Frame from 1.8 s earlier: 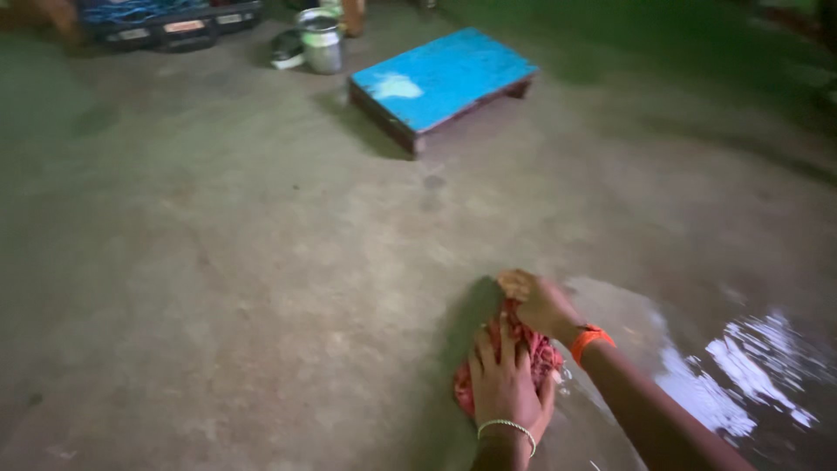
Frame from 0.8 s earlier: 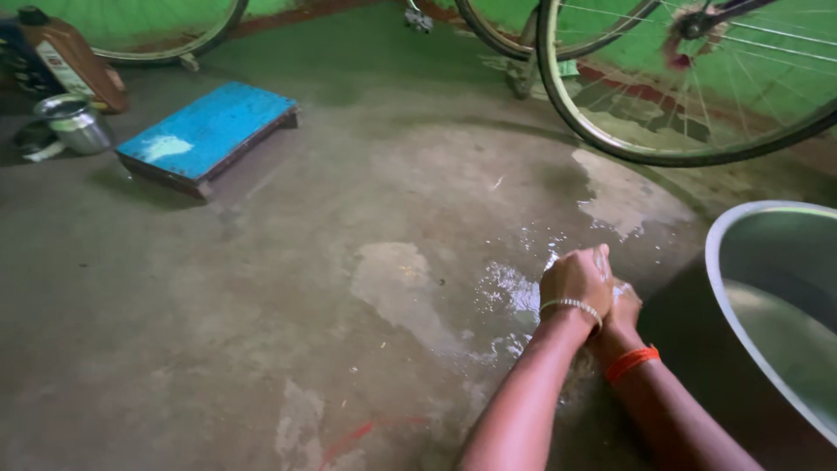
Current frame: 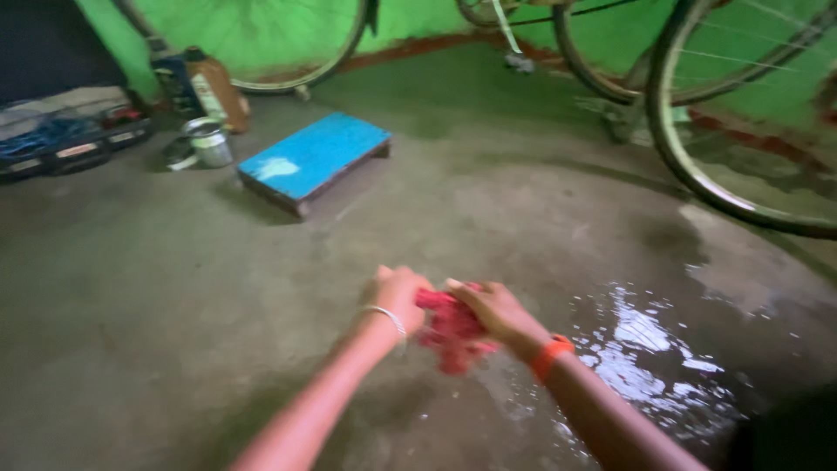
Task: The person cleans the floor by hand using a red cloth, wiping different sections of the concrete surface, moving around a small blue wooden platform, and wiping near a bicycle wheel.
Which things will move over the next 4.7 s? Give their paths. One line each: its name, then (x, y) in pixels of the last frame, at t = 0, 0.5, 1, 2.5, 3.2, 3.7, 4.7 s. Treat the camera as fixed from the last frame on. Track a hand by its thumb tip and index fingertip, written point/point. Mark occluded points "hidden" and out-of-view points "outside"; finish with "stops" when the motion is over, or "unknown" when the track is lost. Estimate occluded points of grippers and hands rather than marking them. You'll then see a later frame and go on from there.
red cloth: (454, 327) (263, 327) (231, 330) (287, 221) (367, 255) (399, 216) (495, 242)
left hand: (415, 304)/(433, 297) (326, 347)/(308, 311) (255, 367)/(234, 352) (320, 238)/(307, 214) (370, 286)/(361, 265) (413, 249)/(410, 224) (478, 271)/(488, 249)
right hand: (453, 282)/(447, 301) (384, 341)/(389, 308) (355, 336)/(367, 276) (357, 324)/(365, 264) (475, 321)/(500, 274) (461, 321)/(488, 271) (463, 320)/(500, 269)

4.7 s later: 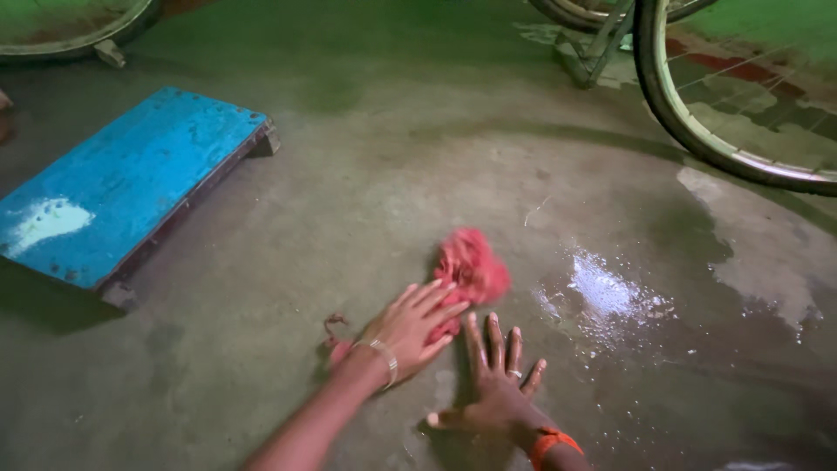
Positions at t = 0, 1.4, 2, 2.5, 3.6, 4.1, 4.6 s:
red cloth: (460, 281) (368, 314) outside (337, 392) outside outside outside
left hand: (442, 332)/(452, 293) (350, 337)/(353, 296) outside (275, 413)/(303, 371) outside outside outside
right hand: (429, 427)/(473, 320) (404, 319)/(374, 297) outside (373, 376)/(381, 323) outside (214, 448)/(248, 423) outside/(161, 414)

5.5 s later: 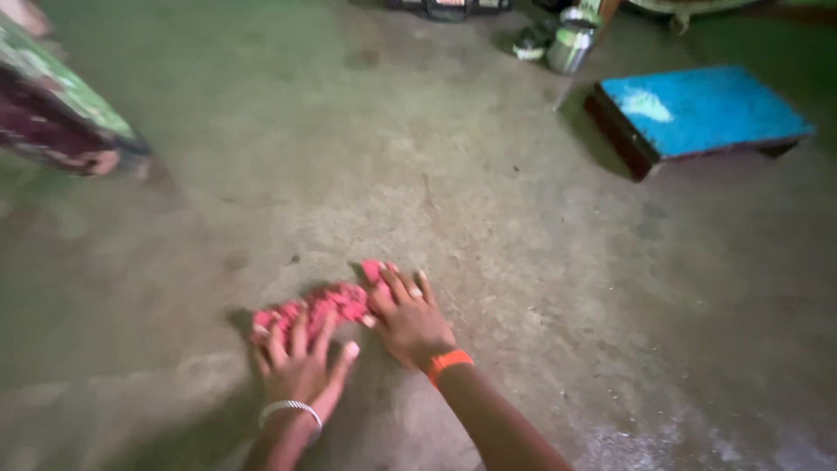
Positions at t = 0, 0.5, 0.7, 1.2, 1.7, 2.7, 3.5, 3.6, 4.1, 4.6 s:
red cloth: (330, 305) (424, 385) (423, 360) (387, 381) (248, 294) outside (306, 374) (230, 398) (63, 466) (384, 411)
left hand: (353, 346)/(330, 304) (394, 420)/(408, 401) (366, 343)/(369, 303) (390, 312)/(389, 292) (251, 309)/(241, 267) outside (271, 421)/(274, 377) (190, 433)/(187, 389) outside outside/(379, 426)
right hand: (366, 319)/(370, 283) (449, 368)/(443, 357) (482, 354)/(456, 260) (457, 404)/(446, 342) (256, 374)/(275, 312) outside (351, 438)/(360, 376) outside/(286, 411) outside/(129, 454) (436, 412)/(451, 375)

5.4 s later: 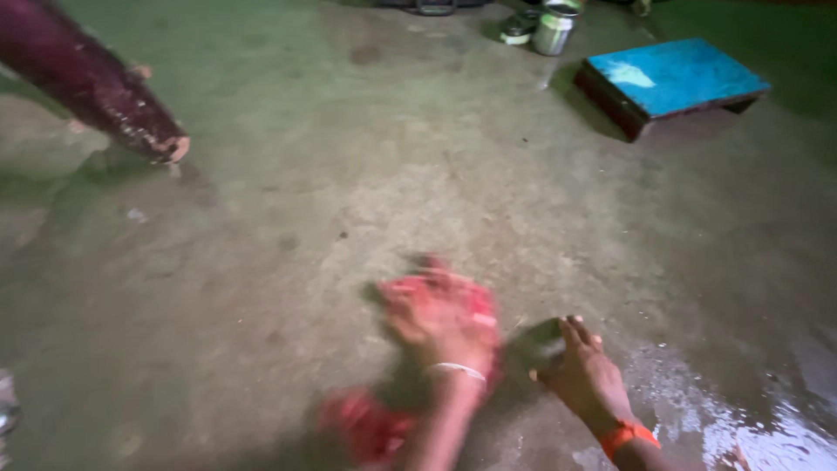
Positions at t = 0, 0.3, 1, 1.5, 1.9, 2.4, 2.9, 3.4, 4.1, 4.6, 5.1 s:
red cloth: (438, 327) (485, 356) (517, 279) (445, 252) (470, 276) (680, 388) (465, 256) (398, 312) (648, 394) (384, 282) (298, 374)
left hand: (489, 327)/(471, 291) (500, 352)/(495, 313) (548, 270)/(539, 234) (465, 244)/(454, 215) (499, 266)/(480, 235) (711, 388)/(703, 341) (455, 275)/(450, 238) (401, 336)/(378, 305) (681, 445)/(652, 391) (365, 313)/(354, 276) (299, 406)/(271, 371)
right hand: (539, 367)/(557, 306) (559, 390)/(552, 329) (638, 353)/(649, 285) (629, 364)/(665, 305) (621, 354)/(659, 297) (745, 420)/(741, 374) (499, 318)/(501, 269) (453, 358)/(434, 317) (714, 439)/(693, 392) (416, 302)/(410, 274) (354, 402)/(334, 370)

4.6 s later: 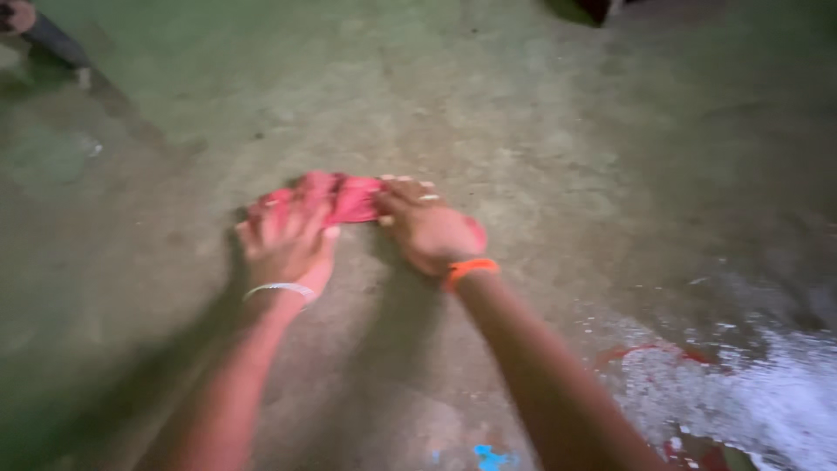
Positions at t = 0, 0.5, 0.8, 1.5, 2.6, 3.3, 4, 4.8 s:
red cloth: (351, 201) (264, 294) (381, 348) (403, 448) (434, 325) (180, 335) (145, 288) (78, 397)
left hand: (333, 234)/(319, 196) (270, 325)/(241, 292) (407, 379)/(370, 344) (481, 299)/(470, 204) (446, 304)/(445, 246) (159, 327)/(150, 281) (168, 290)/(150, 237) (104, 390)/(111, 366)
right hand: (385, 222)/(379, 193) (318, 320)/(298, 290) (441, 376)/(424, 337) (452, 291)/(446, 279) (445, 382)/(462, 300) (233, 348)/(204, 308) (186, 432)/(209, 327) (174, 410)/(184, 336)

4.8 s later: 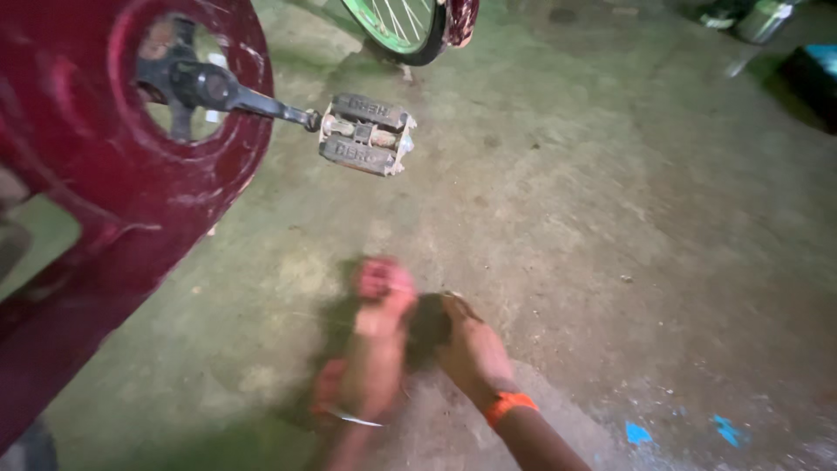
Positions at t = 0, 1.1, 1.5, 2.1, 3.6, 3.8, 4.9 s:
red cloth: (373, 314) (418, 329) (455, 367) outside (484, 271) (502, 350) (504, 359)
left hand: (393, 315)/(395, 300) (460, 370)/(439, 339) (435, 379)/(440, 334) outside (509, 279)/(506, 249) (494, 359)/(503, 320) (502, 379)/(519, 342)
right hand: (437, 348)/(447, 294) (485, 373)/(480, 323) (578, 407)/(563, 347) (443, 417)/(420, 360) (521, 289)/(516, 260) (513, 384)/(510, 351) (525, 380)/(517, 363)

